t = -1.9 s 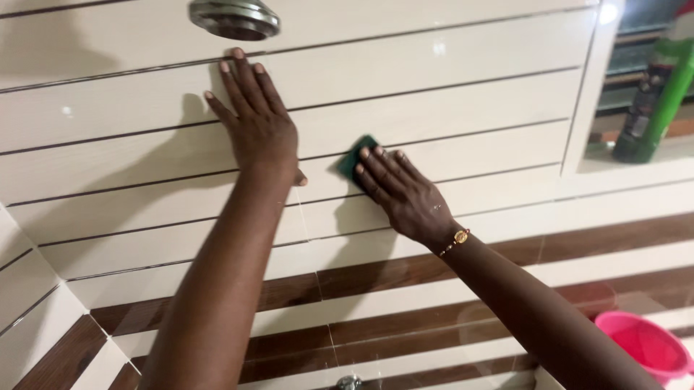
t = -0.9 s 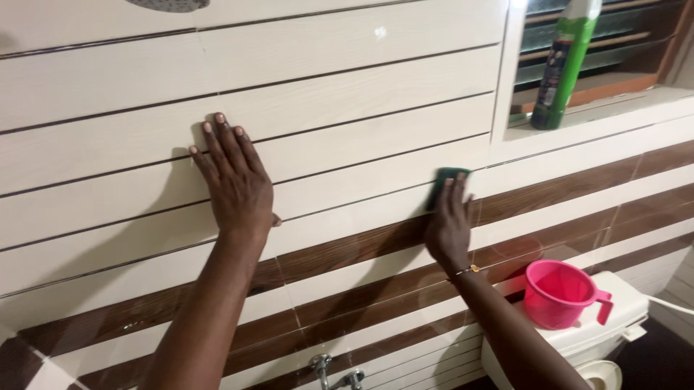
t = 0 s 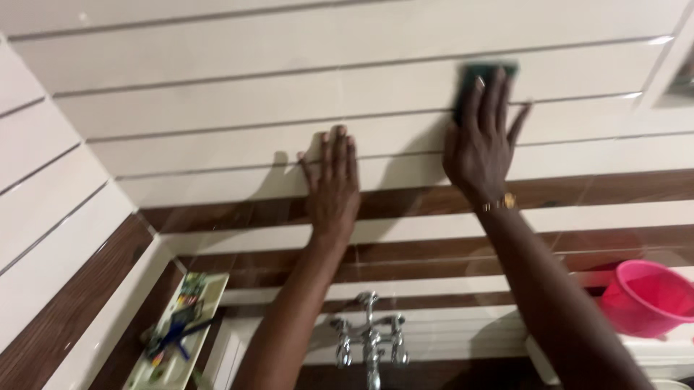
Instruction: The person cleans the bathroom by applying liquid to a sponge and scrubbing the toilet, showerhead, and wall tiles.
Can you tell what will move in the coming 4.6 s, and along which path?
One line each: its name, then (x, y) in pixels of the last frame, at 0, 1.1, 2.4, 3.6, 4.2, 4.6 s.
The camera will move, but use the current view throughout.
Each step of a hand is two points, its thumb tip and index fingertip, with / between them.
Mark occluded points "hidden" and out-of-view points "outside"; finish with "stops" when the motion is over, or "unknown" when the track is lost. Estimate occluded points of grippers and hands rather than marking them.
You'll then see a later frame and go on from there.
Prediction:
dark green scouring pad: (484, 89) (562, 111) (534, 121) outside outside outside
left hand: (327, 178)/(348, 137) (374, 187)/(384, 147) (471, 208)/(477, 174) outside outside (141, 27)/outside
right hand: (453, 121)/(483, 80) (521, 133)/(562, 97) (517, 164)/(533, 119) (413, 65)/outside (366, 8)/outside outside

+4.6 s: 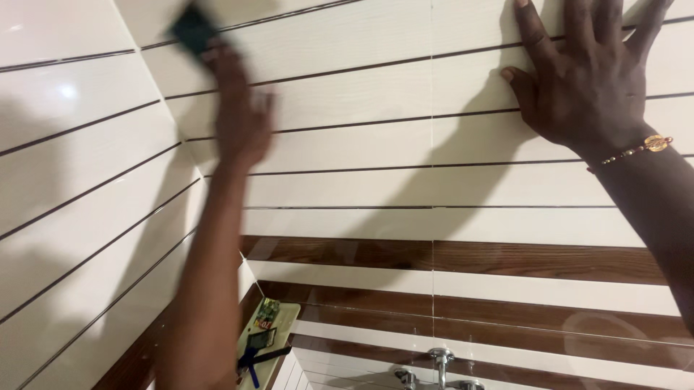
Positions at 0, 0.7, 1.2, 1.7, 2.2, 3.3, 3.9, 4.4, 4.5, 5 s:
dark green scouring pad: (197, 35) (210, 114) (200, 189) (227, 200) (439, 145) (479, 187) (463, 193) (473, 196) (471, 203) (481, 185)
left hand: (272, 91)/(234, 46) (283, 149)/(236, 116) (260, 197)/(214, 174) (307, 218)/(248, 197) (449, 220)/(451, 164) (476, 265)/(469, 217) (486, 279)/(471, 218) (483, 277)/(476, 218) (474, 279)/(471, 226) (431, 242)/(430, 218)
right hand: (502, 71)/(526, 3) (508, 93)/(527, 7) (517, 98)/(549, 33) (522, 97)/(550, 33) (486, 138)/(470, 89) (468, 239)/(467, 196) (458, 244)/(452, 204) (464, 244)/(464, 204) (462, 258)/(461, 212) (476, 235)/(471, 193)

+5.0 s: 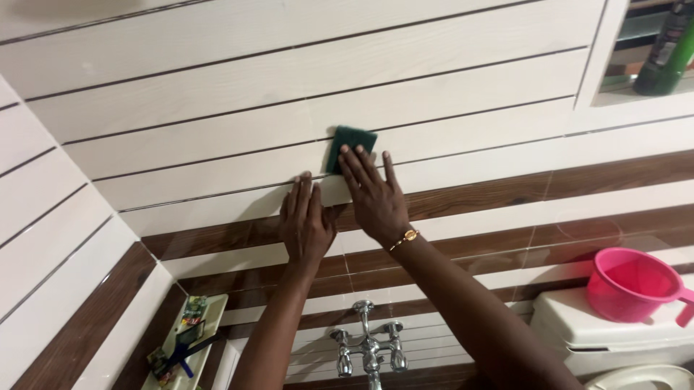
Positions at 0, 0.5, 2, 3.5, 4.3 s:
dark green scouring pad: (351, 148) (367, 149) (430, 197) (398, 229) (434, 238)
left hand: (321, 207)/(315, 185) (342, 205)/(325, 179) (365, 258)/(322, 214) (330, 249)/(342, 224) (335, 257)/(346, 225)
right hand: (357, 193)/(344, 157) (376, 193)/(360, 158) (410, 232)/(419, 199) (375, 252)/(379, 230) (390, 255)/(421, 234)

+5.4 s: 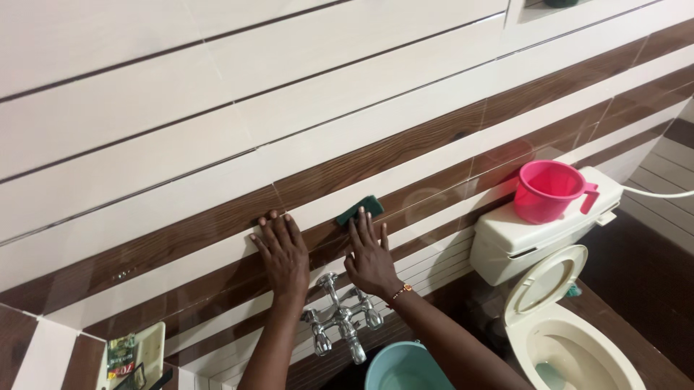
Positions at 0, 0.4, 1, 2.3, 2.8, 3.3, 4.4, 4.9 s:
dark green scouring pad: (360, 211) (458, 175) (388, 218) (380, 250) (350, 267) (372, 260) (421, 209) (393, 206)
left hand: (299, 249)/(285, 214) (296, 245)/(286, 215) (301, 250)/(290, 214) (297, 253)/(291, 221) (297, 257)/(290, 223) (303, 269)/(298, 230) (299, 266)/(292, 240) (342, 269)/(347, 236)
right hand: (349, 257)/(356, 218) (439, 194)/(454, 166) (361, 262)/(384, 218) (363, 268)/(375, 237) (343, 299)/(354, 261) (358, 287)/(371, 256) (408, 238)/(414, 206) (402, 239)/(391, 211)

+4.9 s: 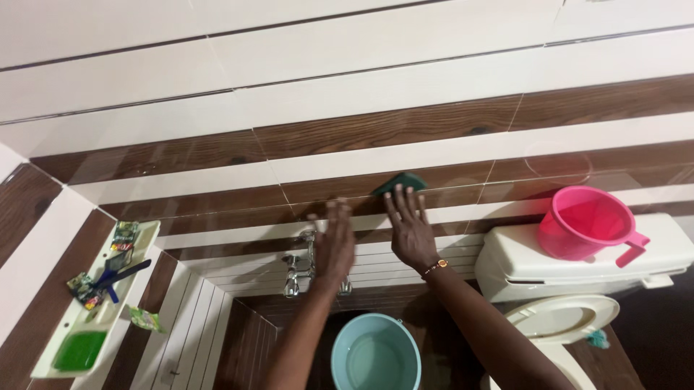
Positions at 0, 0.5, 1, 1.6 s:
dark green scouring pad: (399, 185) (367, 165) (168, 212) (202, 204)
left hand: (331, 232)/(343, 202) (374, 203)/(364, 171) (222, 204)/(176, 209) (256, 206)/(212, 204)
right hand: (399, 221)/(393, 191) (393, 210)/(375, 166) (358, 170)/(383, 129) (333, 185)/(358, 141)

